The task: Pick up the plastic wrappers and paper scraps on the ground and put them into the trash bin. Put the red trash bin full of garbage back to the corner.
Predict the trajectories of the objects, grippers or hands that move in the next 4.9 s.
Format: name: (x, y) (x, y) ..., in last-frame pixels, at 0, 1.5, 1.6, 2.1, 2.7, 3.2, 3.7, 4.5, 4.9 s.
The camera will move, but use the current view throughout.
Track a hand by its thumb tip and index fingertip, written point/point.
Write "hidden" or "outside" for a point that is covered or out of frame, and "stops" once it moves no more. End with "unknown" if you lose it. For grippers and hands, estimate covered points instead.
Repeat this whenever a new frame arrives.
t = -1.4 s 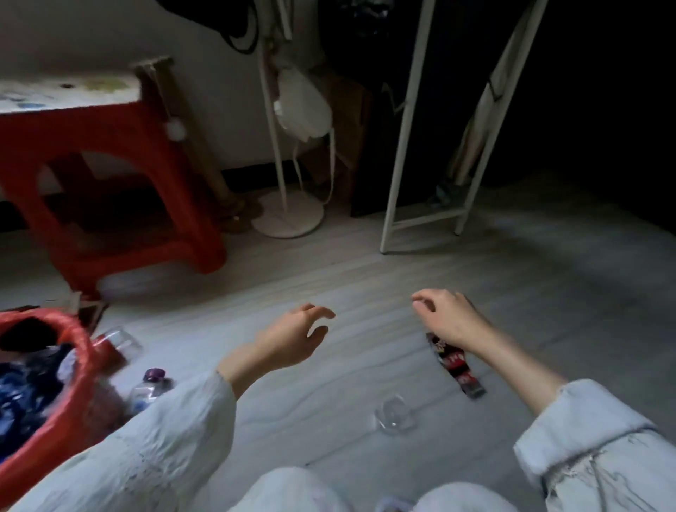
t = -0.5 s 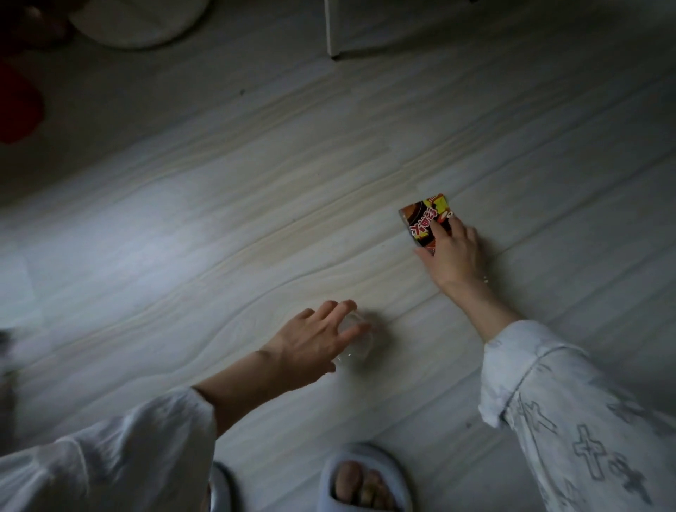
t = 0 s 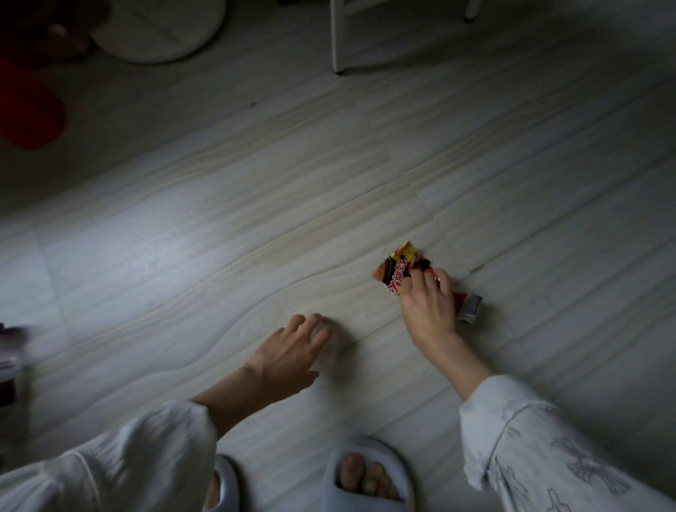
black and red snack wrapper: (414, 274) hidden outside outside outside outside outside hidden hidden
left hand: (321, 376)/(332, 322) outside outside outside outside outside outside unknown
right hand: (414, 296)/(412, 304) outside outside outside outside outside outside unknown

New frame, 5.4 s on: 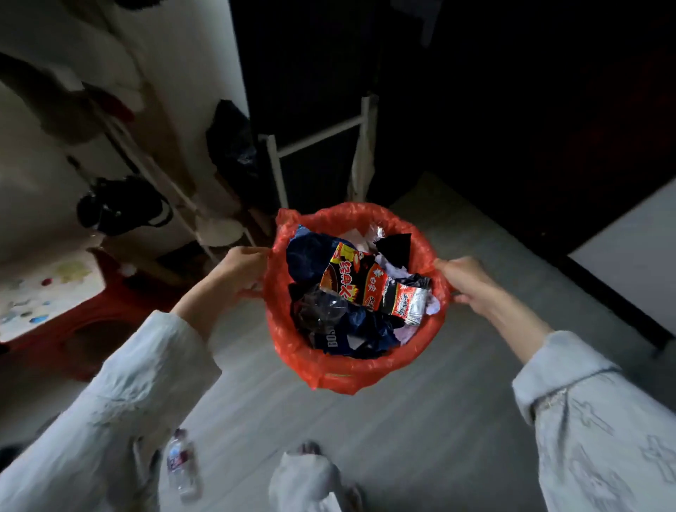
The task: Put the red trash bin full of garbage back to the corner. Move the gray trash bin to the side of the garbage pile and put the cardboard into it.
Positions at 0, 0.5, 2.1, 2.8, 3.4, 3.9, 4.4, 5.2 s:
black and red snack wrapper: (375, 287) (547, 225) (619, 295) (621, 292) (621, 292) hidden hidden hidden
small clear plastic cup: (322, 309) (502, 222) (596, 284) (624, 262) hidden hidden hidden hidden
red trash bin full of garbage: (356, 297) (526, 228) (608, 292) (608, 292) (608, 292) hidden hidden hidden
left hand: (275, 265)/(288, 259) (466, 184)/(477, 184) (594, 263)/(593, 263) (624, 250)/(621, 254) outside (593, 129)/(588, 122) (351, 317)/(341, 295) outside
right hand: (429, 264)/(430, 275) (599, 217)/(597, 228) (646, 306)/(638, 310) (656, 279)/(651, 280) outside (637, 110)/(615, 120) (403, 213)/(389, 224) outside

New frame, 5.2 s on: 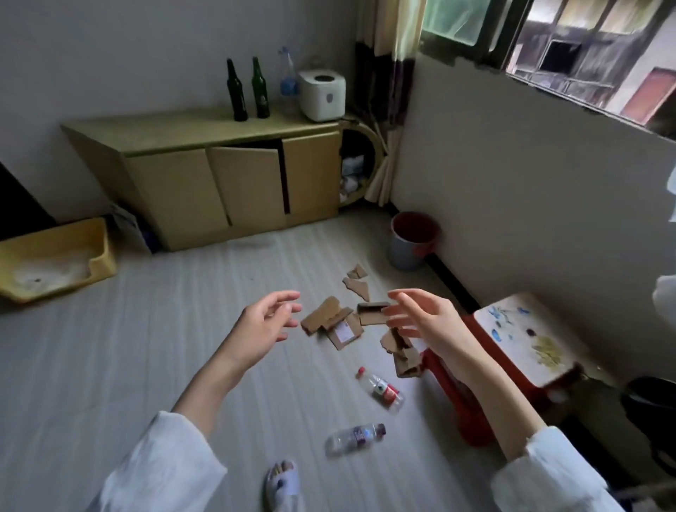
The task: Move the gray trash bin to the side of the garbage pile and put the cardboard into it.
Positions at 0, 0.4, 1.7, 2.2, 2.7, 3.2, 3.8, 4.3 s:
gray trash bin with red liner: (413, 240) (413, 240) (413, 240) (413, 240) (414, 238) (416, 256) (405, 269) (405, 274)
left hand: (287, 300)/(302, 292) (255, 178)/(266, 174) (380, 144)/(383, 147) (377, 208)/(381, 211) (393, 225)/(394, 223) (388, 240)/(393, 234) (380, 250)/(385, 245) (385, 253)/(387, 251)
right hand: (397, 289)/(384, 291) (330, 174)/(321, 175) (406, 153)/(404, 154) (396, 220)/(395, 222) (404, 236)/(407, 244) (389, 260)/(388, 262) (383, 270)/(386, 275) (374, 285)/(374, 286)

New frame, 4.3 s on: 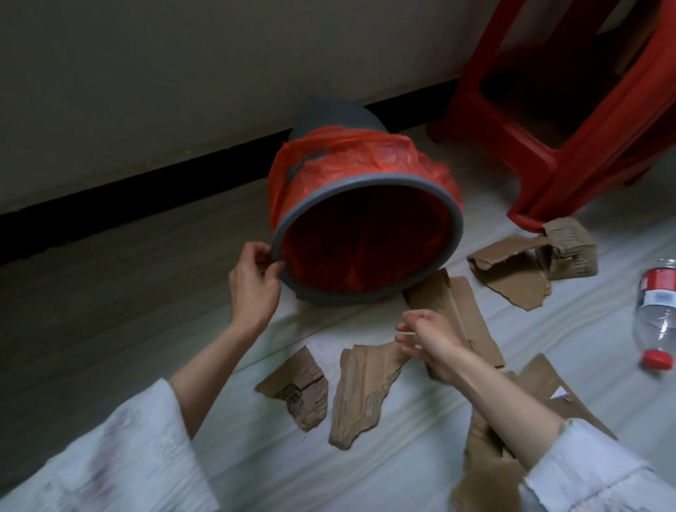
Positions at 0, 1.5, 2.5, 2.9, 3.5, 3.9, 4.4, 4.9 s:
gray trash bin with red liner: (361, 211) (316, 175) stops
small triangular cardboard scrap: (298, 387) (305, 387) (344, 248) (326, 166) hidden hidden hidden hidden
elongated torn cardboard scrap: (363, 389) (358, 391) (472, 211) (380, 133) hidden hidden hidden hidden
folded rectangular cardboard piece: (459, 317) (459, 317) (459, 317) (459, 317) (459, 317) (452, 325) (467, 304) (586, 149)
cardboard piece with white label: (549, 396) (549, 396) (549, 396) (549, 396) (549, 396) (554, 441) (579, 419) outside
left hand: (280, 260)/(276, 252) (301, 377)/(287, 349) (327, 256)/(331, 236) (288, 178)/(305, 147) (399, 291)/(426, 278) (439, 335)/(484, 324) (469, 311)/(493, 305) (593, 122)/(615, 84)
right hand: (404, 316)/(399, 315) (366, 357)/(375, 307) (521, 212)/(517, 202) (433, 140)/(416, 127) (490, 255)/(483, 235) (521, 383)/(527, 351) (581, 366)/(589, 372) outside

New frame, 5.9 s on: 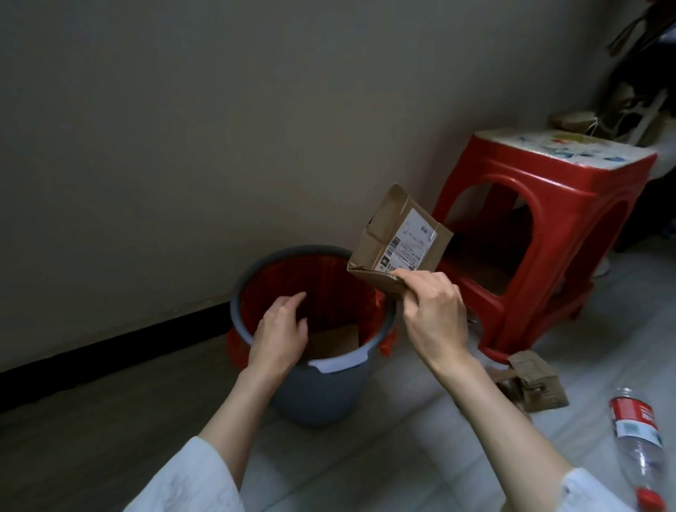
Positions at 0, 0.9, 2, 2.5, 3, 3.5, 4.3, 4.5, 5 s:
cardboard piece with white label: (399, 243) (322, 334) hidden hidden hidden hidden hidden hidden hidden
large rounded flat cardboard piece: hidden hidden outside outside (498, 344) (317, 282) hidden hidden hidden
creased jagged cardboard piece: hidden hidden outside (535, 471) (540, 306) (405, 242) (299, 290) (294, 315) (315, 309)
left hand: (304, 313)/(301, 281) (286, 335)/(296, 321) outside (464, 497)/(465, 490) (430, 309)/(435, 303) (289, 261)/(300, 256) (286, 328)/(302, 313) (287, 328)/(296, 319) (305, 317)/(311, 310)
right hand: (408, 288)/(392, 273) (385, 315)/(380, 299) outside (542, 475)/(549, 467) (561, 338)/(550, 316) (427, 262)/(425, 236) (329, 287)/(316, 274) (321, 302)/(305, 295) (340, 296)/(318, 286)

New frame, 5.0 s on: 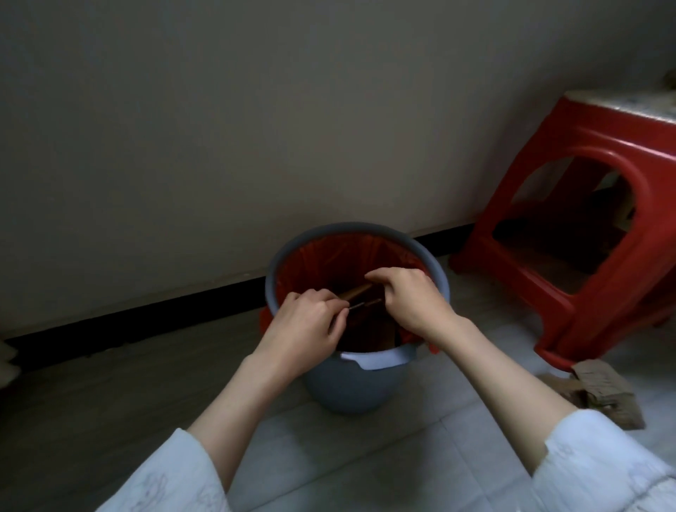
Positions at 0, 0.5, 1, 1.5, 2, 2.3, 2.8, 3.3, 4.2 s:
bent torn cardboard piece: (560, 387) (560, 387) (581, 414) (537, 470) outside outside (534, 349) (335, 260) (322, 298)
crumpled corrugated cardboard scrap: (607, 394) (607, 394) (607, 386) (568, 440) (545, 485) (539, 488) (577, 361) (433, 247) hidden
left hand: (349, 305)/(354, 296) (540, 407)/(546, 398) (530, 424)/(546, 385) (514, 458)/(499, 446) outside/(453, 476) outside/(464, 474) (516, 348)/(503, 316) (309, 267)/(306, 246) (294, 287)/(303, 270)
right hand: (389, 283)/(363, 269) (566, 403)/(559, 383) (593, 414)/(610, 384) (556, 463)/(552, 443) (544, 510)/(593, 467) (551, 510)/(590, 481) (582, 369)/(593, 371) (448, 256)/(456, 253) (353, 280)/(336, 272)

